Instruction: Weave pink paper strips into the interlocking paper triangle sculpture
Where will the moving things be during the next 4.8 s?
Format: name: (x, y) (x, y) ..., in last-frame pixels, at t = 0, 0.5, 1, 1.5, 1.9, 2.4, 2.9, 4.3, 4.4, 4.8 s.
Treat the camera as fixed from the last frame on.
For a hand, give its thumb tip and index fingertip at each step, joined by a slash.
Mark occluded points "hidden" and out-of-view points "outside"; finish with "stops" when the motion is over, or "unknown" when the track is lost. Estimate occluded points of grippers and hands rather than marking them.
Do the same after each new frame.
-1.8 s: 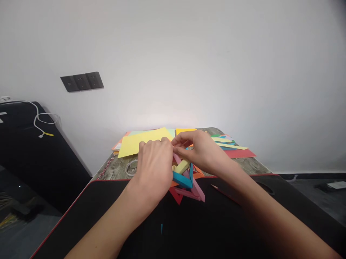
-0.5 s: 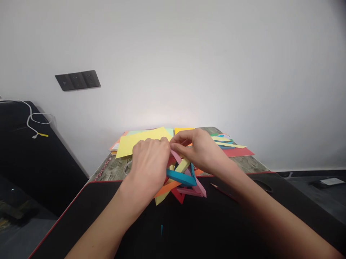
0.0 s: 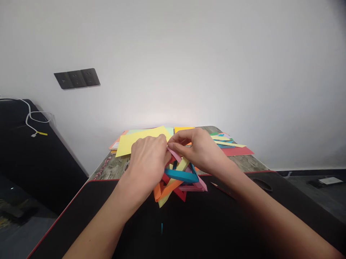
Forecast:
left hand: (163, 152)/(162, 156) (164, 150)/(165, 153) (168, 149)/(166, 151) (167, 149)/(165, 159) (164, 151)/(164, 162) (167, 151)/(168, 158) (164, 150)/(165, 156) (168, 150)/(172, 151) (166, 150)/(171, 151) (167, 149)/(170, 147)
right hand: (174, 145)/(170, 152) (175, 144)/(173, 150) (175, 144)/(171, 150) (173, 146)/(170, 151) (174, 155)/(166, 152) (172, 150)/(167, 148) (173, 151)/(167, 147) (176, 148)/(167, 146) stops

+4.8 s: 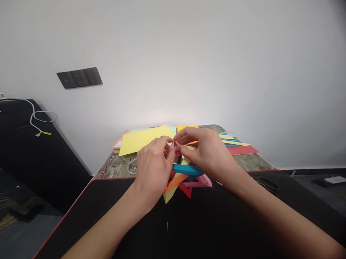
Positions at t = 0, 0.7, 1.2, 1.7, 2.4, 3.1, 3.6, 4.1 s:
left hand: (172, 147)/(174, 145) (172, 149)/(176, 153) stops
right hand: (182, 146)/(173, 145) (182, 146)/(176, 149) (182, 147)/(177, 151) (182, 149)/(177, 150) (181, 148)/(177, 149) (181, 148)/(177, 150) (179, 149)/(177, 142) (180, 148)/(174, 145)

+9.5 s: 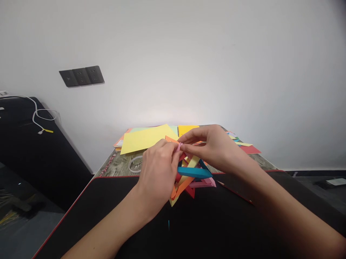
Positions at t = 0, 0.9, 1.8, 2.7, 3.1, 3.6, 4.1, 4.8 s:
left hand: (178, 150)/(181, 153) (174, 150)/(179, 156) (177, 149)/(177, 154) (174, 148)/(175, 156) (173, 148)/(176, 156) (173, 150)/(177, 157) (174, 151)/(177, 160) (174, 151)/(181, 157)

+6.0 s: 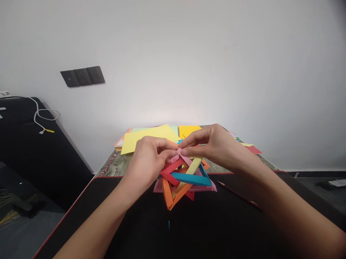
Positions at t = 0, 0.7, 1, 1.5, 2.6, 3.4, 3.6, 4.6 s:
left hand: (176, 154)/(184, 154) (179, 154)/(183, 156) (178, 154)/(180, 155) (180, 154)/(182, 153) (184, 154)/(182, 154) (184, 153)/(183, 153) (184, 153)/(182, 152) (182, 150)/(179, 152)

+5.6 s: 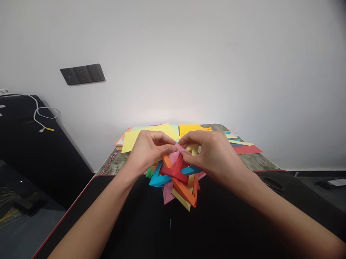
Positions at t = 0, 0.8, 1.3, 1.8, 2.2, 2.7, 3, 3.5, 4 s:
right hand: (187, 151)/(180, 151) (184, 151)/(177, 152) (182, 151)/(175, 150) (182, 148)/(178, 147) stops

